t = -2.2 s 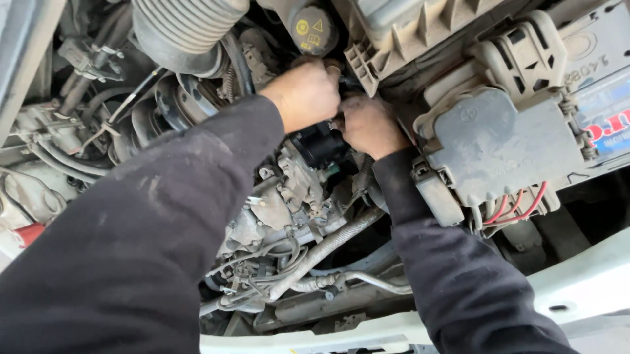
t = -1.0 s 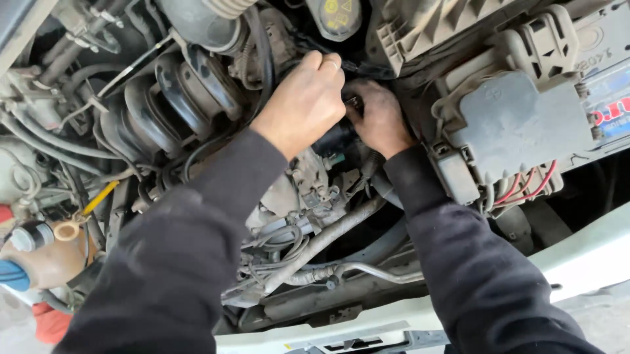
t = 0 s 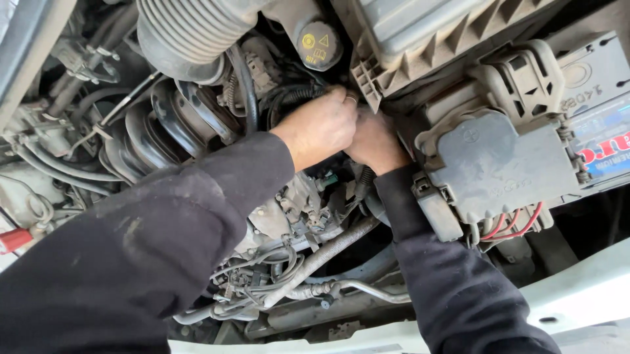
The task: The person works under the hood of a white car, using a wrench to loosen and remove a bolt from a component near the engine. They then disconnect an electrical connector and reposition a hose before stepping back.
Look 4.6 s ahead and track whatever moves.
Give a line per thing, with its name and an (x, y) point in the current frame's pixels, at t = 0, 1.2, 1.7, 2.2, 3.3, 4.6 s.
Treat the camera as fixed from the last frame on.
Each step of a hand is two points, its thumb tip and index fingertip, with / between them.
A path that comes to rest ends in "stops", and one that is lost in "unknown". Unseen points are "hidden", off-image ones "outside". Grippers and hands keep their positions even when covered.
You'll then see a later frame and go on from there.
L-shaped metal socket wrench: hidden hidden (331, 340) (46, 171) hidden hidden
small sensor plug: hidden hidden hidden hidden (350, 170) (371, 166)
left hand: (332, 134)/(328, 128) (229, 271)/(221, 263) outside (52, 210)/(56, 195) (345, 334)/(340, 312) (354, 309)/(341, 296)
right hand: (342, 130)/(345, 126) (340, 139)/(346, 126) (334, 154)/(344, 125) (396, 292)/(415, 273) (377, 294)/(399, 288) (380, 159)/(400, 147)

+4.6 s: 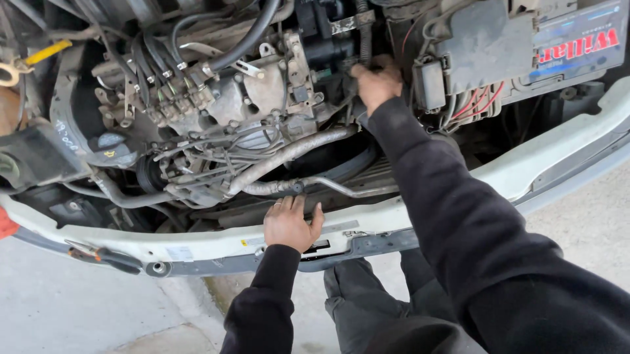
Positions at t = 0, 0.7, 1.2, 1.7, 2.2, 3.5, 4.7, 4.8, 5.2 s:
small sensor plug: (349, 67) (351, 68) (341, 70) (339, 72) (338, 73) (324, 76) (329, 76) stops
oval multi-pin electrical connector: (324, 112) (324, 112) (324, 112) (324, 112) (324, 112) (324, 112) (351, 86) (354, 84) (330, 109)
right hand: (357, 65)/(372, 60) (356, 73)/(368, 48) (352, 73)/(352, 63) (351, 71)/(347, 62) (349, 72)/(342, 63) (335, 75)/(331, 69) (362, 99)/(366, 84) (361, 99)/(364, 87) (350, 118)/(361, 108)

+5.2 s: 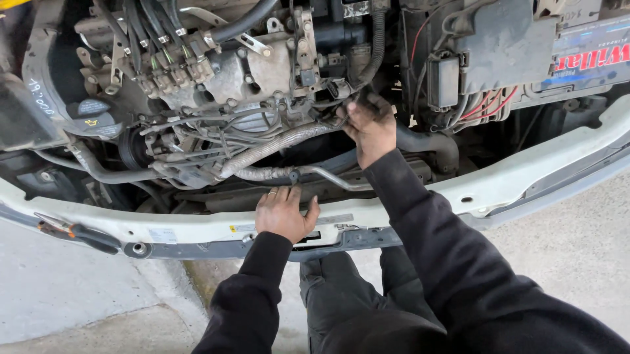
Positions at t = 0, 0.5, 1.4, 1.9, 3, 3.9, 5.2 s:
left hand: (314, 198)/(297, 189) (314, 193)/(298, 186) (309, 197)/(293, 187) (311, 195)/(293, 188) (324, 197)/(312, 185) stops
right hand: (354, 106)/(366, 96) (338, 125)/(339, 121) (341, 104)/(343, 98) (331, 104)/(334, 99) (290, 107)/(288, 101) (309, 80)/(311, 71) (299, 71)/(301, 72)

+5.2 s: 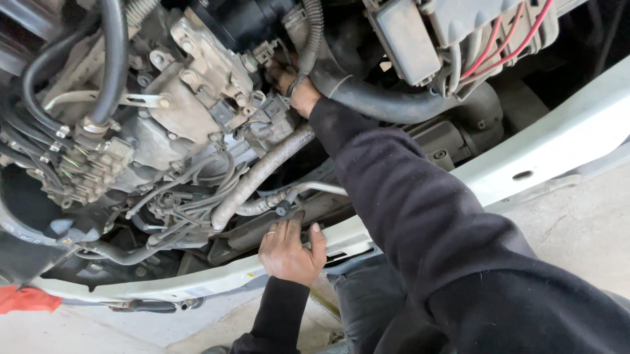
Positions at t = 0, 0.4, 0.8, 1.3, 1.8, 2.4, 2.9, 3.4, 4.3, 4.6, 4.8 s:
left hand: (316, 226)/(301, 213) (318, 224)/(302, 210) (316, 223)/(301, 210) (313, 223)/(295, 211) (314, 223)/(297, 211) (321, 220)/(306, 206) (319, 221)/(304, 206) (319, 220)/(303, 206) (307, 223)/(290, 217) (305, 226)/(287, 220) (275, 220)/(276, 211)
right hand: (268, 67)/(272, 66) (269, 58)/(266, 48) (277, 58)/(280, 47) (283, 59)/(281, 48) (277, 56)/(276, 46) (269, 54)/(267, 47) (272, 54)/(268, 48) (271, 51)/(269, 46) (270, 112)/(288, 109) (279, 105)/(281, 107) (284, 109)/(285, 111)

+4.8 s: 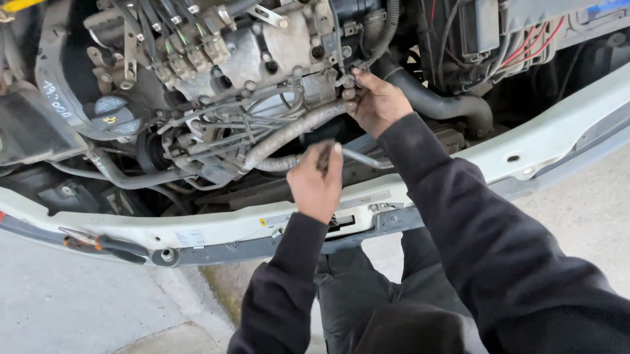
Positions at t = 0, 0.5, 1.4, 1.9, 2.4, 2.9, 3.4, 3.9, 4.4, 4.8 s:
oval multi-pin electrical connector: (356, 73) (357, 77) (343, 78) (343, 78) (343, 78) (345, 80) (349, 80) (352, 76) stops
small black plug with yellow wire and gray cable: hidden (334, 71) (331, 82) (324, 69) (336, 76) (337, 67) (347, 52) (348, 57) (338, 56) (340, 56)
left hand: (340, 150)/(334, 149) (339, 81)/(333, 66) (340, 67)/(324, 65) (331, 49)/(329, 51) (350, 71)/(340, 71) (339, 52)/(337, 51) (343, 55)/(346, 60) (343, 66)/(340, 60) (337, 61)/(335, 58) (341, 62)/(346, 66)
right hand: (360, 72)/(357, 76) (359, 80)/(348, 87) (359, 99)/(366, 90) (388, 148)/(397, 131) (371, 79)/(383, 38) (357, 78)/(362, 42) (357, 70)/(365, 45) (360, 55)/(357, 42) (361, 58)/(358, 47) (356, 55)/(354, 46)

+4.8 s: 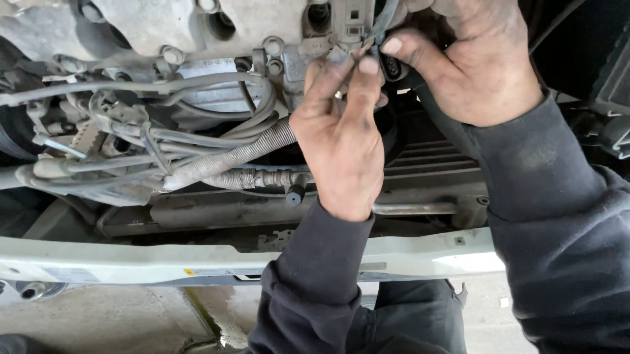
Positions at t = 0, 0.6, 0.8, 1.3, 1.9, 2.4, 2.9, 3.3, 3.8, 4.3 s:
oval multi-pin electrical connector: (392, 66) (387, 72) (387, 82) (387, 78) (383, 79) (377, 77) (385, 77) (395, 78) (389, 86) (392, 75)
small black plug with yellow wire and gray cable: (372, 51) (373, 62) (367, 67) (373, 64) (372, 55) (380, 44) (384, 52) (395, 53) (379, 67) (380, 55)
left hand: (370, 67)/(380, 74) (379, 93)/(368, 61) (377, 83)/(367, 66) (370, 75)/(359, 66) (374, 69)/(370, 67) (377, 58)/(376, 64) (375, 63)/(367, 73) (389, 63)/(395, 66) (382, 71)/(372, 64) (384, 66)/(375, 67)
right hand: (405, 45)/(407, 29) (395, 44)/(396, 32) (380, 59)/(394, 35) (390, 53)/(397, 23) (388, 50)/(395, 43) (406, 49)/(405, 23) (427, 60)/(440, 24) (437, 50)/(429, 26) (408, 70)/(424, 40) (418, 67)/(421, 27)

